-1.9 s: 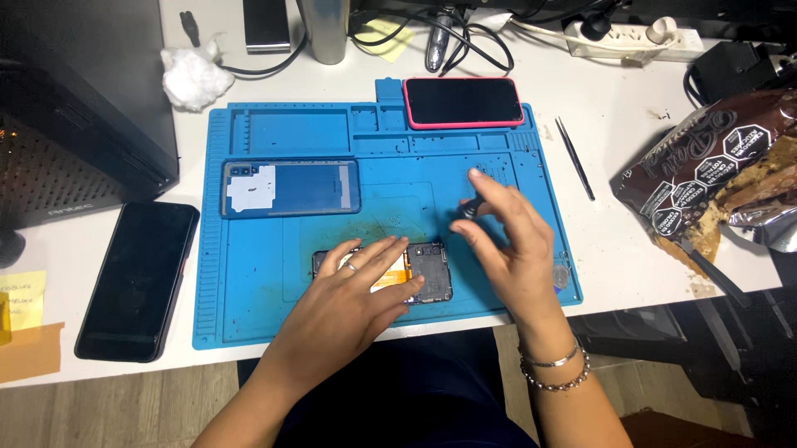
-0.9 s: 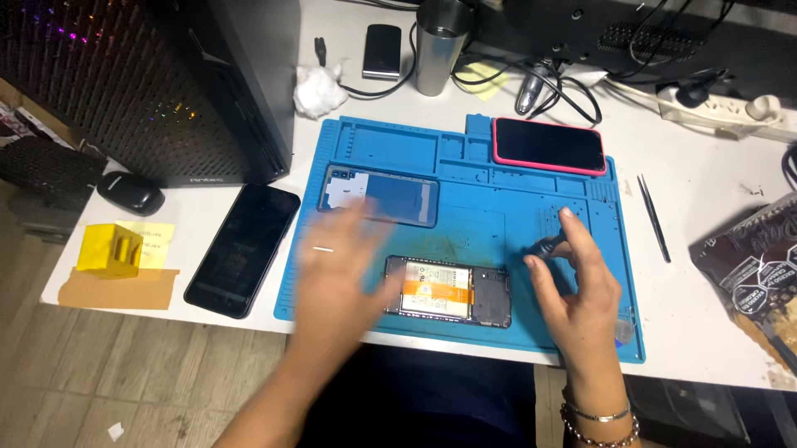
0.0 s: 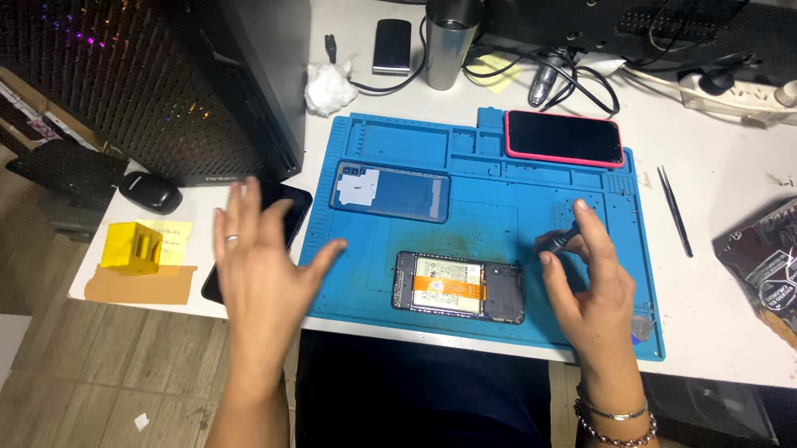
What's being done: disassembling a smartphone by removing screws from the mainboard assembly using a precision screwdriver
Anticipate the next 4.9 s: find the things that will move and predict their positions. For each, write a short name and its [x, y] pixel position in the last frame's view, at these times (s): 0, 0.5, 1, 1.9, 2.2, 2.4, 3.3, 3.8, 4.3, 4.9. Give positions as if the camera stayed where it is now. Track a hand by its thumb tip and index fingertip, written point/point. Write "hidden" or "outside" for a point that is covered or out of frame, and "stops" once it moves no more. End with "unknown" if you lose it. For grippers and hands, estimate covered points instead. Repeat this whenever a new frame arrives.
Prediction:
black precision screwdriver: [559, 240] [562, 242] [558, 244] [560, 241] [562, 240] [565, 239] [565, 238] [565, 239] [575, 241] [578, 242]
left hand: [348, 241]/[294, 202] [484, 227]/[494, 222] [481, 234]/[477, 234] [501, 229]/[515, 224] [502, 242]/[521, 236] [501, 248]/[519, 244] [489, 259]/[506, 259] [485, 262]/[497, 264] [486, 262]/[496, 265] [477, 257]/[500, 255]
right hand: [547, 254]/[577, 208] [554, 259]/[577, 209] [550, 257]/[571, 207] [548, 252]/[575, 206] [555, 251]/[578, 205] [556, 251]/[584, 205] [559, 251]/[592, 202] [558, 251]/[590, 203] [569, 253]/[605, 211] [568, 252]/[608, 210]

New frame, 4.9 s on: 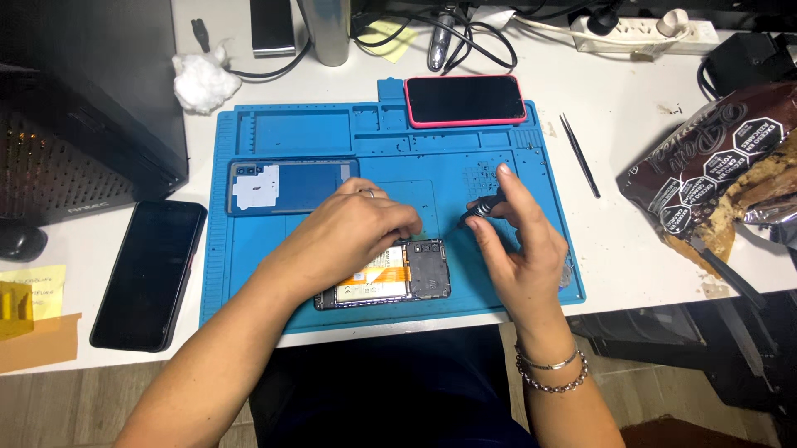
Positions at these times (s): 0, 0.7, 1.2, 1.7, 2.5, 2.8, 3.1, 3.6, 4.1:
black precision screwdriver: [483, 207] [483, 206] [482, 207] [482, 207] [481, 207] [460, 210] [472, 212] [467, 215] [447, 216]
left hand: [393, 240]/[415, 234] [398, 245]/[418, 244] [399, 246]/[414, 249] [406, 252]/[420, 257] [402, 238]/[422, 238] [390, 260]/[397, 241] [412, 278]/[405, 249] [415, 277]/[412, 249] [414, 280]/[405, 255]
right hand: [477, 218]/[503, 170] [476, 218]/[503, 168] [474, 217]/[501, 170] [475, 218]/[502, 169] [473, 219]/[499, 168] [454, 221]/[480, 167] [461, 222]/[496, 176] [457, 226]/[491, 182] [441, 229]/[467, 184]

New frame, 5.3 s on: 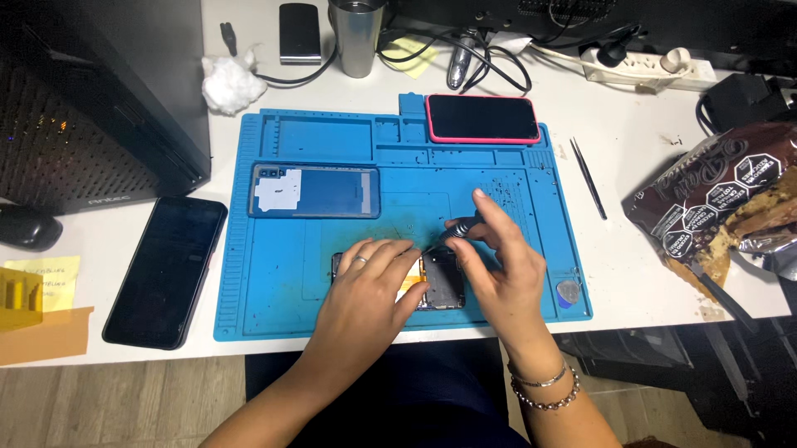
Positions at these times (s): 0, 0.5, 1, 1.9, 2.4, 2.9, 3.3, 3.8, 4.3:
black precision screwdriver: [458, 229] [469, 229] [492, 229] [515, 228] [513, 228] [515, 228] [513, 229] [509, 228] [480, 226]
left hand: [427, 284]/[418, 254] [421, 279]/[419, 250] [418, 264]/[431, 258] [429, 264]/[442, 261] [420, 253]/[439, 247] [422, 253]/[439, 243] [418, 260]/[432, 253] [416, 262]/[432, 254] [416, 260]/[428, 248]
right hand: [451, 241]/[477, 196] [462, 240]/[497, 193] [488, 235]/[532, 186] [510, 234]/[562, 191] [508, 234]/[558, 192] [511, 234]/[560, 192] [509, 234]/[557, 192] [504, 235]/[551, 192] [470, 239]/[503, 191]

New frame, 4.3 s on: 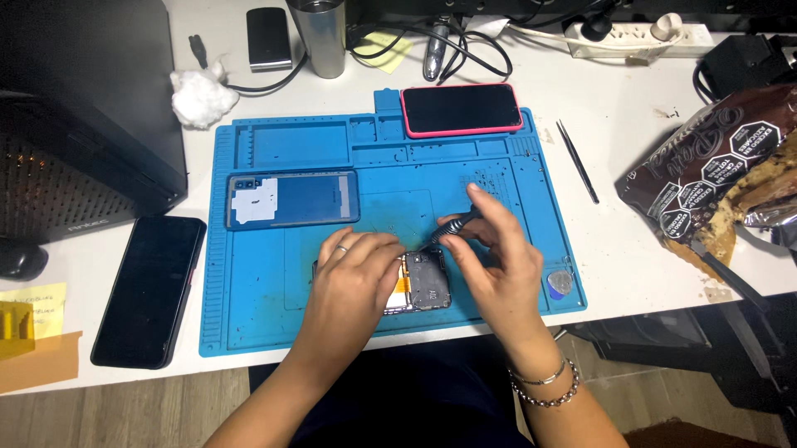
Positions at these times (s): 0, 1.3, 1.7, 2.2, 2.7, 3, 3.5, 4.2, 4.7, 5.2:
black precision screwdriver: [453, 225] [439, 227] [428, 230] [425, 234] [425, 233] [420, 233] [419, 230] [420, 228] stops
left hand: [395, 263]/[406, 251] [390, 267]/[401, 256] [392, 267]/[402, 257] [391, 268]/[401, 258] [389, 267]/[400, 258] [389, 267]/[400, 259] [390, 268]/[401, 260] [390, 268]/[402, 258] [401, 314]/[401, 265] [400, 320]/[401, 266]
right hand: [446, 238]/[473, 187] [435, 239]/[454, 191] [423, 245]/[430, 197] [422, 247]/[429, 197] [425, 246]/[429, 201] [416, 248]/[415, 200] [416, 245]/[418, 196] [422, 239]/[423, 191] [428, 233]/[429, 183] [415, 239]/[420, 193]

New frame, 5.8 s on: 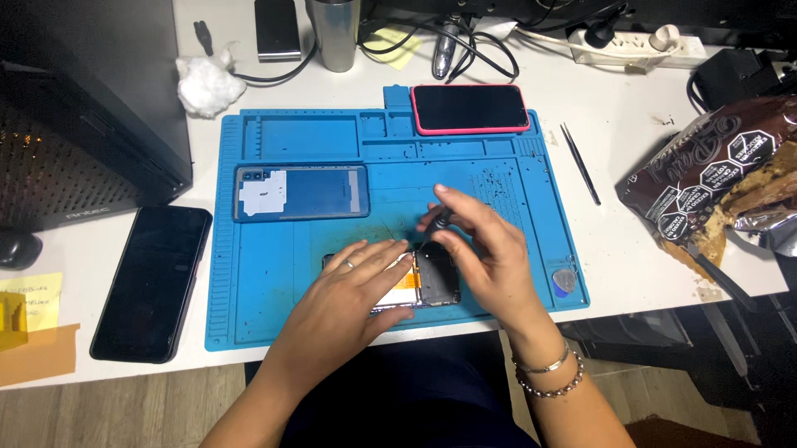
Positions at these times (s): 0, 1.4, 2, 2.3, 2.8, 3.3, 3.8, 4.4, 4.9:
black precision screwdriver: [437, 223] [444, 222] [443, 227] [508, 220] [521, 225] stops
left hand: [412, 314]/[414, 261] [409, 316]/[410, 264] [411, 316]/[412, 263] [401, 279]/[409, 249] [419, 229]/[423, 226] [426, 231]/[426, 232] [425, 286]/[430, 285] [434, 286]/[437, 287] [436, 287]/[441, 286]
right hand: [435, 235]/[437, 192] [440, 239]/[447, 189] [434, 243]/[452, 197] [493, 228]/[544, 184] [505, 231]/[556, 185] stops

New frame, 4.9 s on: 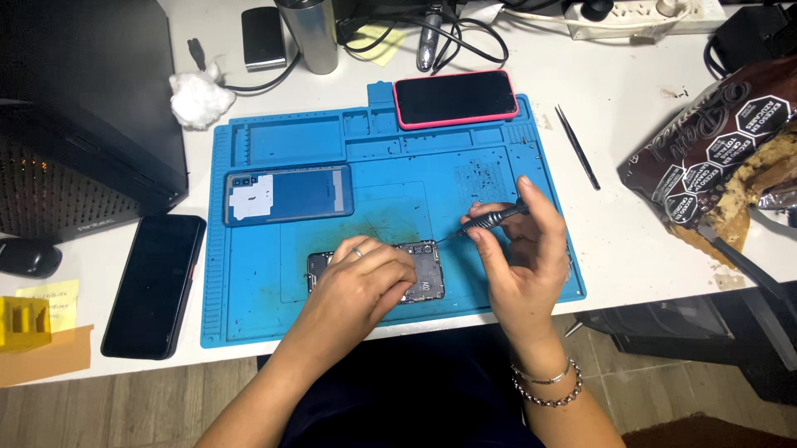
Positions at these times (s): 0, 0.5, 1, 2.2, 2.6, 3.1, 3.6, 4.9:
black precision screwdriver: [488, 220] [452, 239] [432, 243] [433, 243] [434, 244] [438, 240] [435, 242] [431, 251]
left hand: [411, 284]/[416, 283] [404, 296]/[405, 279] [402, 304]/[403, 285] stops
right hand: [474, 225]/[521, 179] [445, 254]/[476, 201] [423, 261]/[438, 206] [425, 260]/[442, 203] [425, 261]/[442, 205] [429, 255]/[449, 199] [426, 259]/[446, 202] [426, 265]/[440, 216]

